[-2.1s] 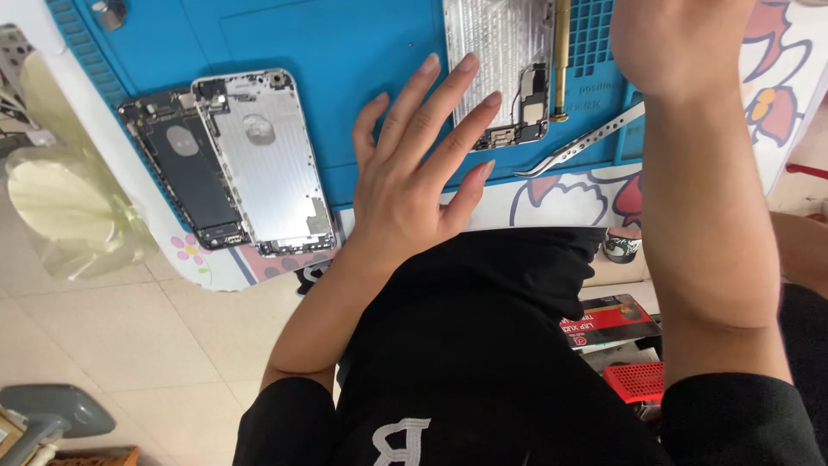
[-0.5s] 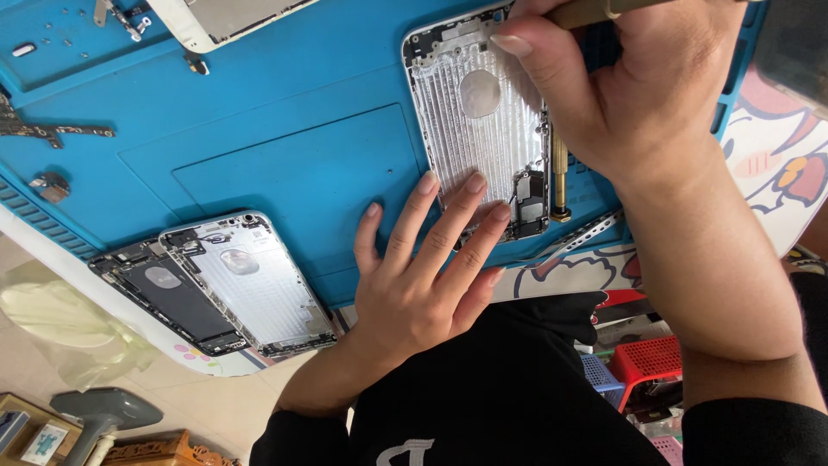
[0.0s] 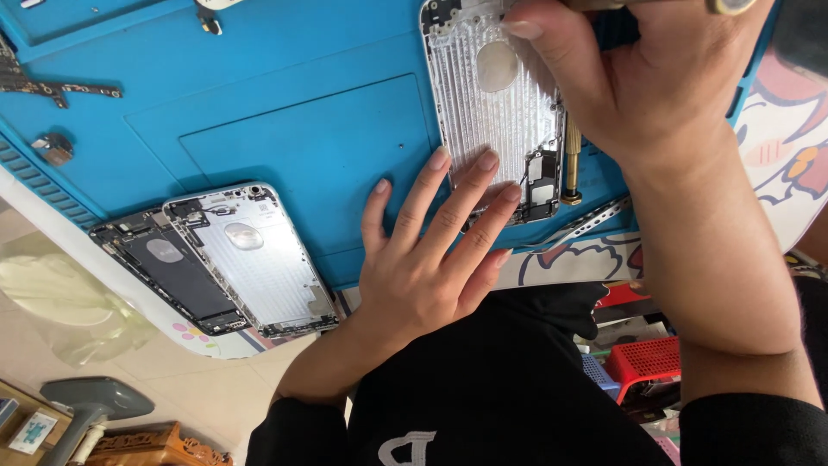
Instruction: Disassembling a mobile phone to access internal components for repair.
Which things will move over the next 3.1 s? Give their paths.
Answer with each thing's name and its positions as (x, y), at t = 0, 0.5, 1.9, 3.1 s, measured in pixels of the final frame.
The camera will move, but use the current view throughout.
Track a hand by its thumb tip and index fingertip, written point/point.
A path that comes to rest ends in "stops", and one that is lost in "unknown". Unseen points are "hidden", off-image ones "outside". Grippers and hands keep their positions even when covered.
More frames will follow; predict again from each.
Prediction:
brass screwdriver with blue band: (647, 3) hidden (654, 86) (656, 88)
right hand: (553, 49)/(575, 18) (580, 32)/(598, 31) (597, 68)/(605, 61) (600, 84)/(609, 74)

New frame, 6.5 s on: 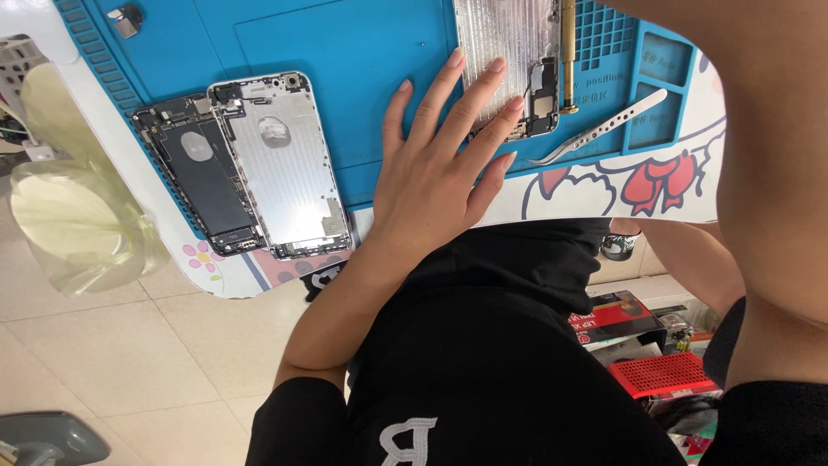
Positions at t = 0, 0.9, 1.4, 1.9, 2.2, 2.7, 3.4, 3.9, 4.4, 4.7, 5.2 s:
brass screwdriver with blue band: hidden hidden hidden (581, 2) (538, 40) (556, 40) (548, 77) (556, 81) (552, 82) (551, 84) (557, 8)
left hand: (508, 158)/(518, 108) (505, 161)/(514, 112) (504, 164)/(513, 115) (508, 176)/(516, 132) (514, 190)/(512, 169) (479, 167)/(458, 155) (477, 157)/(459, 156) (474, 156)/(462, 155) (475, 157)/(461, 157) (474, 158)/(462, 158) (503, 161)/(501, 127)

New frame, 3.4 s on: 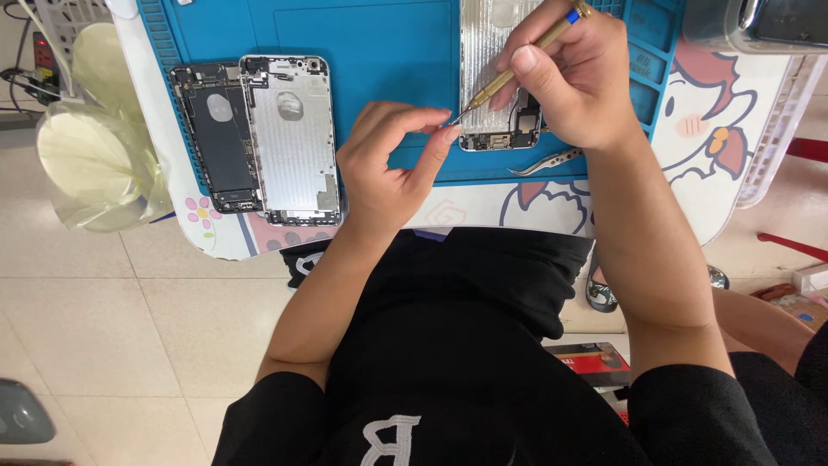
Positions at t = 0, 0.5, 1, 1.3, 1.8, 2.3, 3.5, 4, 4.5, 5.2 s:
brass screwdriver with blue band: (520, 65) (525, 65) (522, 67) (521, 68) (531, 11) hidden outside (548, 20) (550, 24) (547, 33)
left hand: (454, 125)/(438, 118) (451, 125)/(440, 118) (452, 126)/(439, 119) (452, 127)/(440, 121) (477, 135)/(475, 96) (506, 160)/(505, 76) (498, 132)/(494, 75) (469, 99)/(449, 77) (468, 98)/(453, 87) (469, 100)/(452, 90)
right hand: (524, 52)/(517, 72) (530, 52)/(521, 70) (523, 53)/(517, 70) (524, 57)/(516, 71) outside/(559, 4) outside outside (511, 50)/(515, 28) (513, 57)/(517, 34) (512, 63)/(516, 43)

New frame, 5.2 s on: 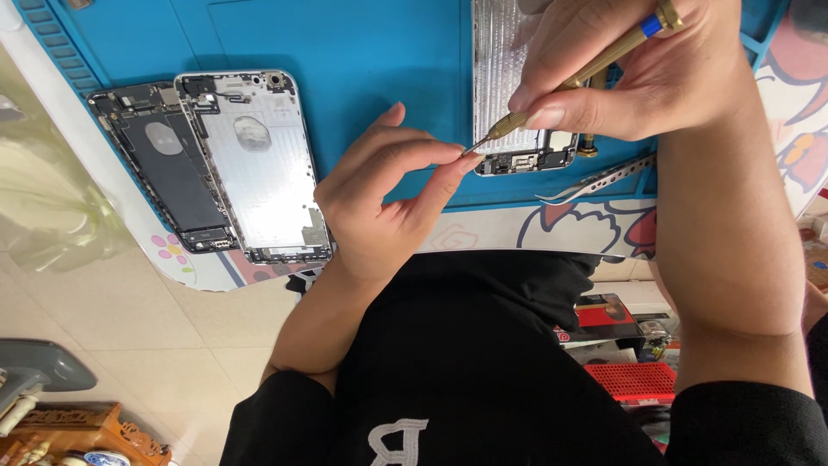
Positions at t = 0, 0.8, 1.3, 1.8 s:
left hand: (469, 151)/(447, 146) (468, 149)/(445, 145) (483, 154)/(444, 115) (500, 190)/(506, 119)
right hand: (526, 116)/(533, 90) (525, 114)/(530, 88) (538, 95)/(541, 79) outside

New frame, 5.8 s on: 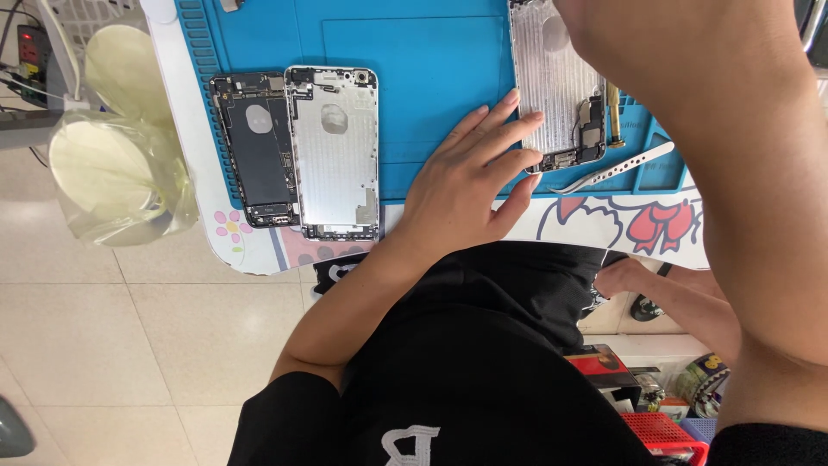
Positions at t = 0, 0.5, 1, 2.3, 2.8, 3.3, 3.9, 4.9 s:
brass screwdriver with blue band: hidden hidden hidden (427, 122) (427, 122) (427, 122) (427, 122) (484, 130)
plain brass screwdriver: (615, 110) (615, 110) (615, 110) (615, 110) (609, 77) (648, 88) (568, 170) hidden
smooth silver phone housing: (334, 153) (334, 153) (334, 153) (334, 153) (334, 153) (334, 153) (337, 168) (348, 186)
ribbed silver phone housing with speaker: (559, 80) (561, 79) (561, 83) (547, 68) (532, 93) (555, 112) stops
left hand: (533, 181)/(533, 162) (536, 185)/(539, 168) (536, 188)/(537, 179) (530, 178)/(540, 161) (524, 190)/(524, 179) (445, 240)/(437, 216) (381, 221)/(306, 154) (382, 254)/(319, 198)

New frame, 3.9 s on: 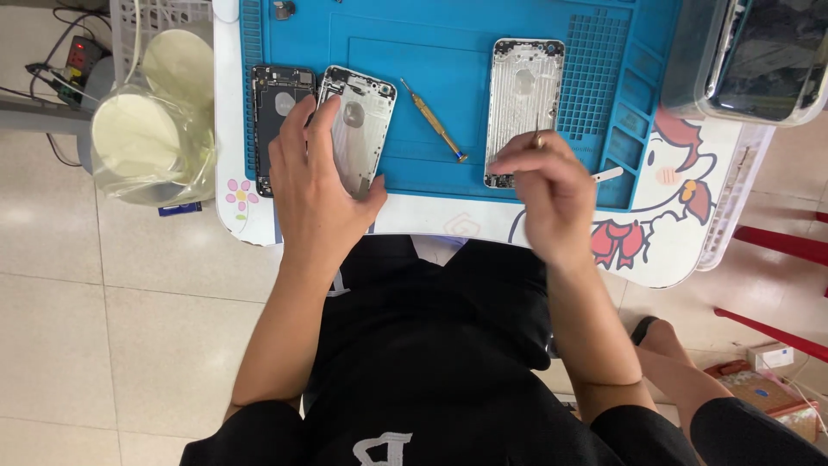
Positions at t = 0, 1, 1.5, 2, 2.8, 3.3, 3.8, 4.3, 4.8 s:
brass screwdriver with blue band: (435, 122) (474, 110) (602, 92) (588, 91) stops
plain brass screwdriver: (538, 137) hidden hidden (584, 123) (495, 189) (519, 220) (497, 183) (492, 184) (485, 166)
smooth silver phone housing: (352, 140) (361, 148) (432, 197) (433, 182) (432, 205) (441, 198) (433, 206) (434, 208) (438, 214)
left hand: (384, 183)/(334, 100) (382, 204)/(342, 124) (445, 252)/(426, 143) (435, 192)/(447, 147) (376, 143)/(467, 152) (389, 144)/(466, 136) (393, 143)/(462, 145) (396, 145)/(462, 147) (400, 147)/(469, 145)
right hand: (523, 162)/(506, 162) (477, 135)/(474, 80) (602, 117)/(613, 86) (589, 119)/(610, 100) (500, 199)/(506, 191) (489, 205)/(487, 191) (471, 172)/(467, 159) (449, 164)/(457, 156) (461, 160)/(501, 138)

